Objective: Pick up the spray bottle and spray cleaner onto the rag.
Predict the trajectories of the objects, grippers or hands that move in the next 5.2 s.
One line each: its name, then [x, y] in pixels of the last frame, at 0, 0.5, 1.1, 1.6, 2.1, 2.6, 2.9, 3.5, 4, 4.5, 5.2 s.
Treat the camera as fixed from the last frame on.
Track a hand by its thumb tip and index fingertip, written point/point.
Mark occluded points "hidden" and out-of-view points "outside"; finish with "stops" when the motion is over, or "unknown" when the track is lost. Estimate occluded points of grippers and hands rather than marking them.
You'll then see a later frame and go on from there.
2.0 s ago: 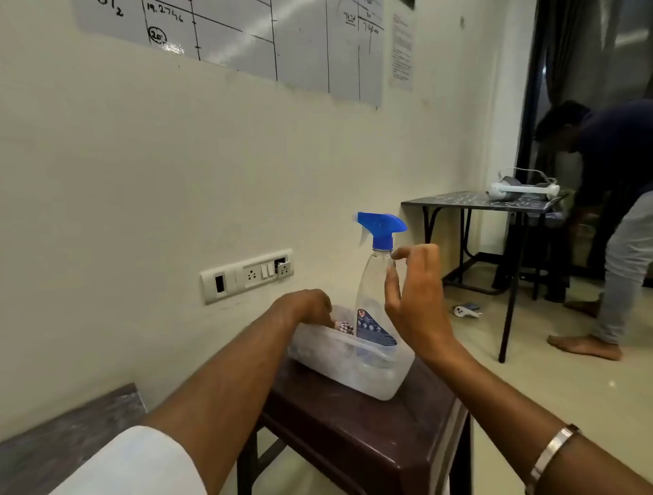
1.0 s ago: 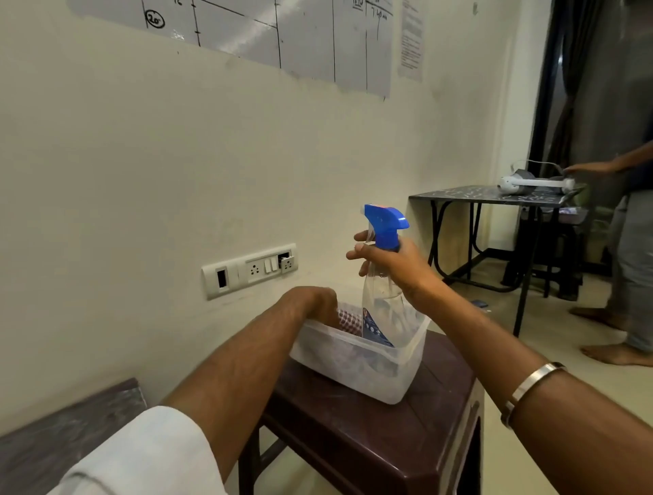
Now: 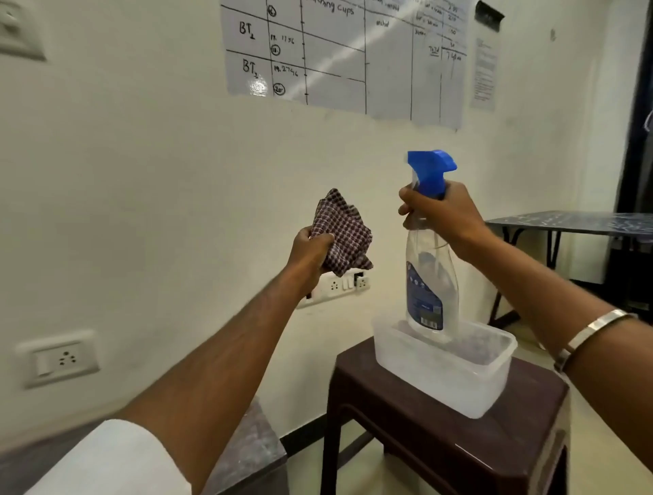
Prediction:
clear spray bottle with blue nozzle: [430, 253] [320, 338] [262, 364] [253, 378] [260, 395] [261, 367] [253, 359] [257, 364] [237, 383] [232, 395] [266, 367]
maroon and white checkered rag: [343, 233] [265, 248] [210, 263] [203, 268] [203, 270] [203, 280] [204, 285] [198, 285] [185, 279] [174, 276] [179, 286]
left hand: [331, 238]/[325, 231] [248, 244]/[253, 241] [194, 265]/[198, 255] [190, 271]/[195, 263] [181, 269]/[185, 262] [181, 277]/[187, 269] [183, 280]/[188, 272] [175, 281]/[181, 272] [167, 277]/[173, 267] [152, 274]/[158, 264] [157, 284]/[163, 274]
right hand: [402, 191]/[405, 195] [278, 262]/[286, 272] [216, 286]/[227, 299] [205, 309]/[216, 324] [210, 326]/[221, 340] [224, 294]/[231, 309] [218, 285]/[230, 300] [222, 289]/[233, 302] [194, 313]/[204, 329] [189, 325]/[200, 340] [241, 292]/[248, 302]

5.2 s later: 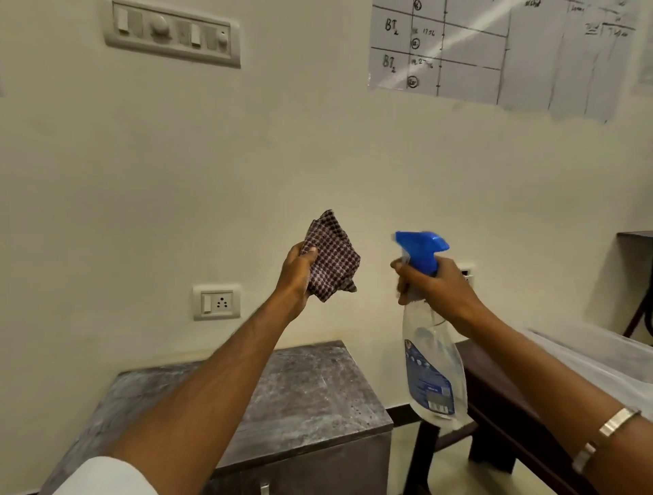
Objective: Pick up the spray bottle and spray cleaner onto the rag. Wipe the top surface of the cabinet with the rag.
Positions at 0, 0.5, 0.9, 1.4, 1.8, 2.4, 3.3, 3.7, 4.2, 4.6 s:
clear spray bottle with blue nozzle: [430, 332] [607, 237] [590, 289] [601, 314] [609, 313] [609, 313] hidden hidden hidden hidden
maroon and white checkered rag: [332, 256] [345, 270] [374, 285] [476, 271] [507, 269] [445, 276] [354, 333] [333, 348] [325, 349] [336, 349]
left hand: [314, 252]/[317, 245] [329, 263]/[331, 254] [360, 278]/[361, 271] [461, 263]/[459, 255] [490, 261]/[488, 252] [430, 267]/[434, 261] [312, 352]/[306, 338] [313, 367]/[303, 352] [311, 363]/[301, 349] [306, 365]/[297, 351]
right hand: [397, 266]/[398, 276] [586, 164]/[590, 171] [574, 230]/[579, 235] [582, 261]/[589, 263] [590, 250]/outside [446, 271]/[450, 270] [352, 332]/[352, 323] [344, 350]/[334, 331] [325, 356]/[327, 334] [336, 355]/[335, 336]

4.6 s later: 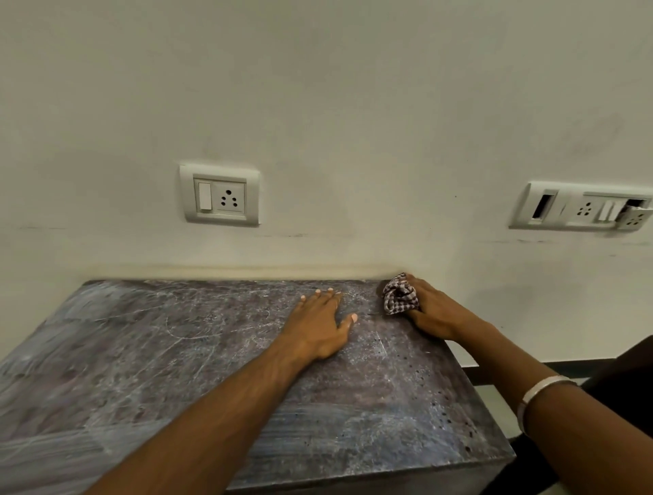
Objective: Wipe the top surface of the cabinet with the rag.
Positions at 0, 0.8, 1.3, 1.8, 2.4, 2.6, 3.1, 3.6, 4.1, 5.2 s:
maroon and white checkered rag: [400, 295] [395, 318] [388, 331] [387, 333] [402, 356] [391, 360] [401, 382] [424, 401] [435, 418] [407, 428]
left hand: [354, 314]/[340, 289] [354, 317]/[339, 291] [356, 320]/[339, 293] [350, 327]/[336, 297] [349, 337]/[333, 302] [352, 340]/[335, 304] [354, 346]/[338, 310] [356, 350]/[339, 312] [356, 356]/[340, 317] [336, 365]/[321, 324]
right hand: [400, 304]/[399, 274] [394, 332]/[388, 289] [383, 300]/[391, 286] [383, 312]/[386, 284] [399, 337]/[395, 303] [387, 340]/[385, 305] [397, 360]/[390, 321] [420, 381]/[409, 336] [432, 395]/[419, 347] [399, 405]/[389, 351]

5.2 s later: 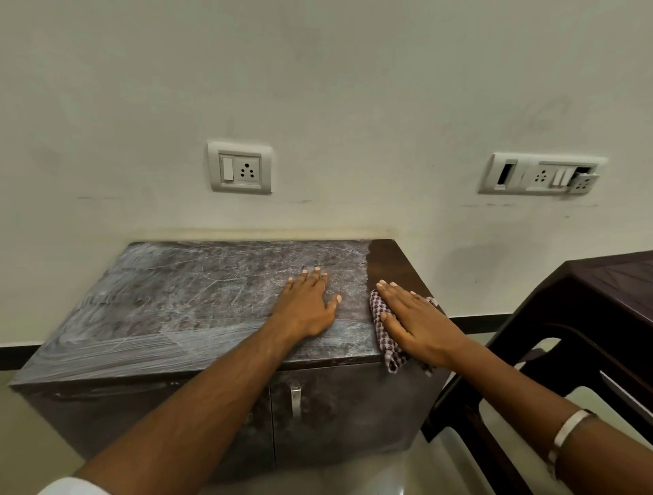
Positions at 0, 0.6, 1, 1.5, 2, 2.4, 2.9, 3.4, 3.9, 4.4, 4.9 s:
maroon and white checkered rag: [390, 332] [372, 344] [367, 331] [358, 320] [363, 314] [363, 299] [362, 298] [362, 292] [365, 290] [369, 290] [369, 282]
left hand: [338, 294]/[325, 268] [331, 296]/[319, 270] [326, 294]/[314, 267] [319, 296]/[307, 270] [319, 292]/[309, 267] [319, 290]/[308, 266] [318, 287]/[306, 264] [313, 283]/[302, 260] [317, 280]/[305, 258] [327, 280]/[317, 258] [331, 270]/[319, 248]
right hand: [384, 314]/[378, 282] [365, 326]/[356, 292] [353, 318]/[353, 282] [348, 314]/[343, 279] [355, 309]/[345, 278] [354, 297]/[348, 268] [353, 298]/[347, 267] [355, 292]/[348, 262] [358, 289]/[352, 259] [362, 289]/[355, 261] [363, 281]/[357, 255]

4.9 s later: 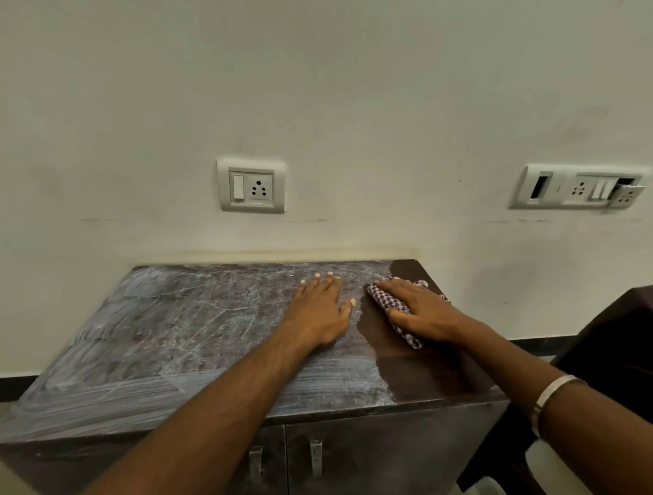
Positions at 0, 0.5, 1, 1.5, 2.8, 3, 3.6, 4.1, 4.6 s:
maroon and white checkered rag: [395, 310] [395, 304] [394, 298] [393, 294] [383, 286] [393, 285] [391, 280] [391, 277] [377, 277]
left hand: [352, 298]/[338, 272] [346, 296]/[333, 272] [345, 297]/[332, 273] [342, 296]/[330, 273] [346, 287]/[331, 265] [345, 288]/[331, 266] [344, 289]/[331, 267] [340, 290]/[328, 269] [335, 291]/[322, 270]
right hand: [388, 310]/[379, 279] [388, 301]/[379, 275] [386, 293]/[379, 270] [386, 291]/[378, 268] [374, 281]/[370, 260] [385, 281]/[379, 261] [380, 273]/[378, 255] [380, 270]/[380, 252] [366, 270]/[369, 251]

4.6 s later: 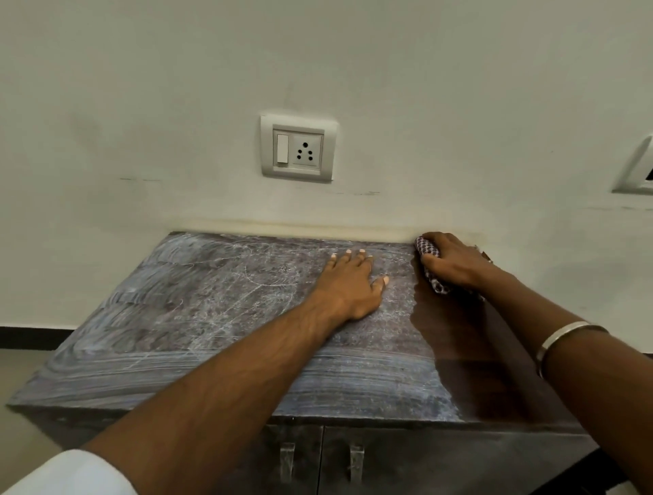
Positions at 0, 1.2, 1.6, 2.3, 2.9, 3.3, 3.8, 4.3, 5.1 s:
maroon and white checkered rag: [433, 263] [411, 268] [403, 269] [399, 276] [407, 290] [415, 302] [417, 310] [414, 319] [436, 345]
left hand: [385, 275]/[370, 250] [370, 274]/[355, 248] [366, 273]/[352, 247] [366, 282]/[352, 253] [358, 282]/[343, 254] [358, 285]/[343, 257] [354, 289]/[339, 259] [352, 294]/[338, 264] [346, 299]/[332, 268]
right hand: [421, 254]/[425, 234] [402, 263]/[401, 239] [394, 269]/[393, 243] [389, 274]/[387, 246] [398, 289]/[390, 256] [406, 302]/[395, 265] [408, 309]/[397, 270] [404, 318]/[392, 276] [427, 349]/[406, 303]

